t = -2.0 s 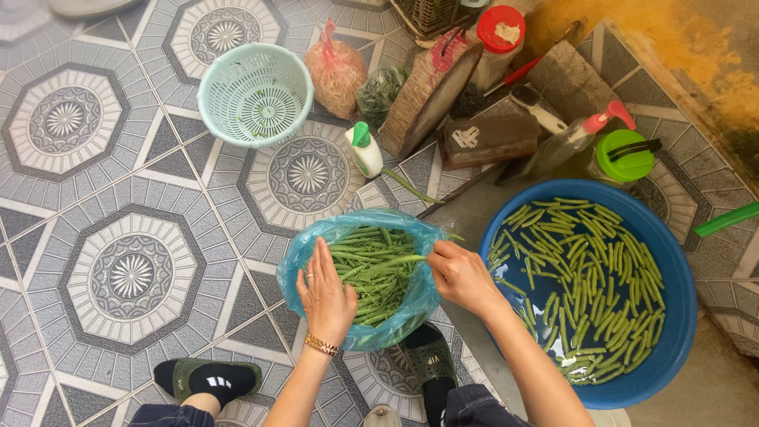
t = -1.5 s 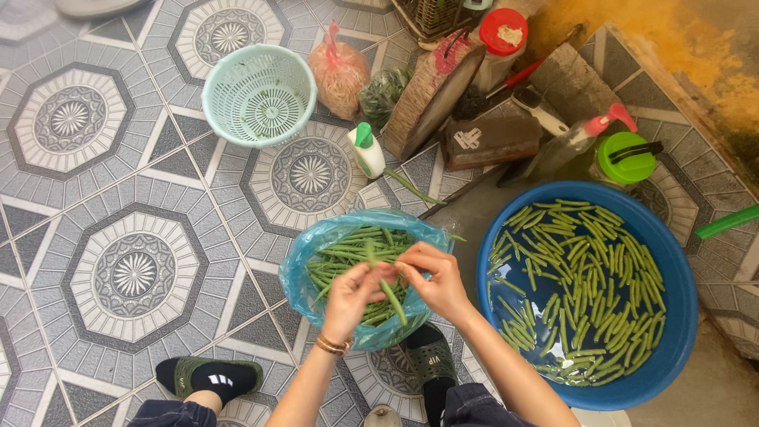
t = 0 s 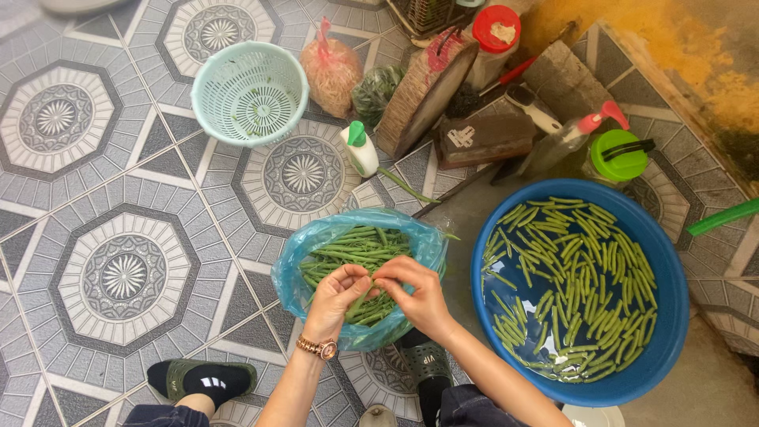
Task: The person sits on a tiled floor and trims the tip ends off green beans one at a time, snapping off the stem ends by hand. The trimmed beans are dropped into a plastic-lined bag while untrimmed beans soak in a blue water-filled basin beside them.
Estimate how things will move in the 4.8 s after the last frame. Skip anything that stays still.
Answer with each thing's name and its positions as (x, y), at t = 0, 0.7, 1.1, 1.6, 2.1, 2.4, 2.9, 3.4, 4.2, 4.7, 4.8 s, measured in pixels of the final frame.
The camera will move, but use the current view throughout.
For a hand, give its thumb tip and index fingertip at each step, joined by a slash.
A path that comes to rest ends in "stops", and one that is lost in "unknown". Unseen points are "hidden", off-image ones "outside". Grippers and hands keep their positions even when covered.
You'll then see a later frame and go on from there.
green bean: (372, 282) (422, 287) hidden hidden hidden hidden hidden hidden hidden hidden hidden
green bean: hidden hidden hidden hidden (378, 272) (379, 274) (357, 263) (353, 260) (338, 243) (363, 273) (370, 277)
left hand: (362, 281)/(363, 277) (396, 270)/(400, 255) (354, 224)/(358, 206) (347, 264)/(351, 259) (349, 279)/(366, 261) (359, 283)/(374, 267) (340, 256)/(349, 243) (344, 263)/(348, 257) (340, 260)/(348, 248) (366, 284)/(367, 273) (371, 287)/(370, 276)
right hand: (381, 283)/(378, 275) (415, 268)/(404, 263) (517, 267)/(518, 258) (420, 267)/(414, 255) (412, 280)/(405, 274) (407, 279)/(403, 275) (402, 281)/(394, 276) (406, 270)/(400, 268) (404, 284)/(401, 286) (387, 277)/(378, 262) (384, 278)/(375, 265)

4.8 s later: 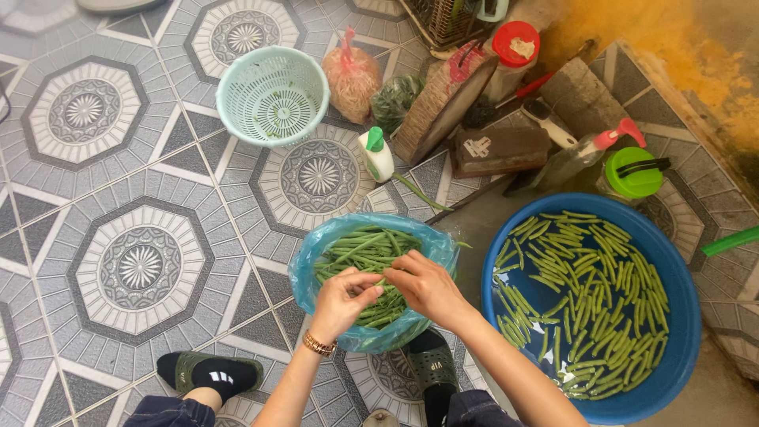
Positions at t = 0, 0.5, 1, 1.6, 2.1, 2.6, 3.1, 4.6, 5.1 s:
green bean: (379, 281) (393, 272) (418, 268) (356, 253) (410, 283) hidden hidden hidden hidden
green bean: hidden hidden hidden hidden hidden hidden (386, 274) (357, 258) (372, 280)
left hand: (379, 291)/(379, 281) (391, 283)/(392, 269) (394, 283)/(395, 268) (353, 264)/(355, 249) (404, 282)/(402, 273) (377, 244)/(378, 228) (365, 285)/(369, 275) (350, 261)/(355, 248) (360, 274)/(373, 266)
right hand: (394, 283)/(386, 270) (403, 270)/(398, 266) (424, 269)/(421, 265) (402, 267)/(409, 275) (402, 293)/(397, 279) (467, 276)/(470, 263) (413, 274)/(408, 269) (412, 288)/(406, 285) (408, 275)/(403, 270)

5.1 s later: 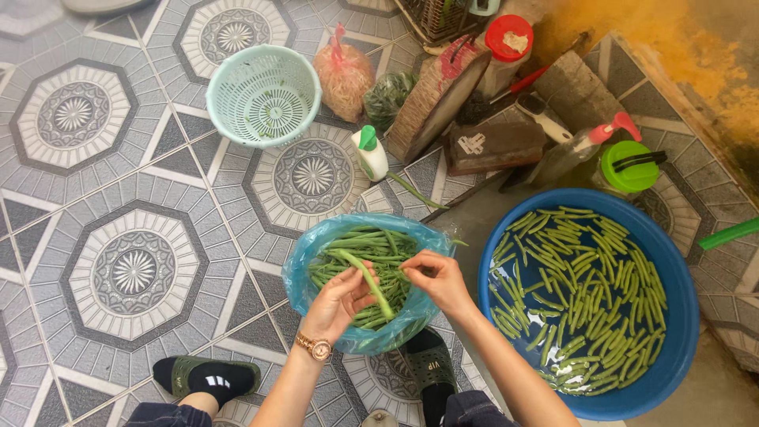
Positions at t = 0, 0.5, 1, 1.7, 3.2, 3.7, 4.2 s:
green bean: (369, 280) (370, 273) (421, 288) hidden hidden hidden hidden
green bean: hidden hidden hidden (376, 262) (358, 255) (401, 269) (372, 258)
left hand: (356, 274)/(370, 266) (368, 275)/(371, 267) (403, 281)/(405, 273) (355, 268)/(359, 262) (341, 258)/(333, 242) (385, 286)/(388, 269) (376, 281)/(384, 266)
right hand: (405, 274)/(400, 269) (392, 279)/(391, 275) (431, 261)/(427, 260) (423, 274)/(420, 266) (409, 283)/(401, 283) (432, 274)/(423, 281) (414, 277)/(411, 283)

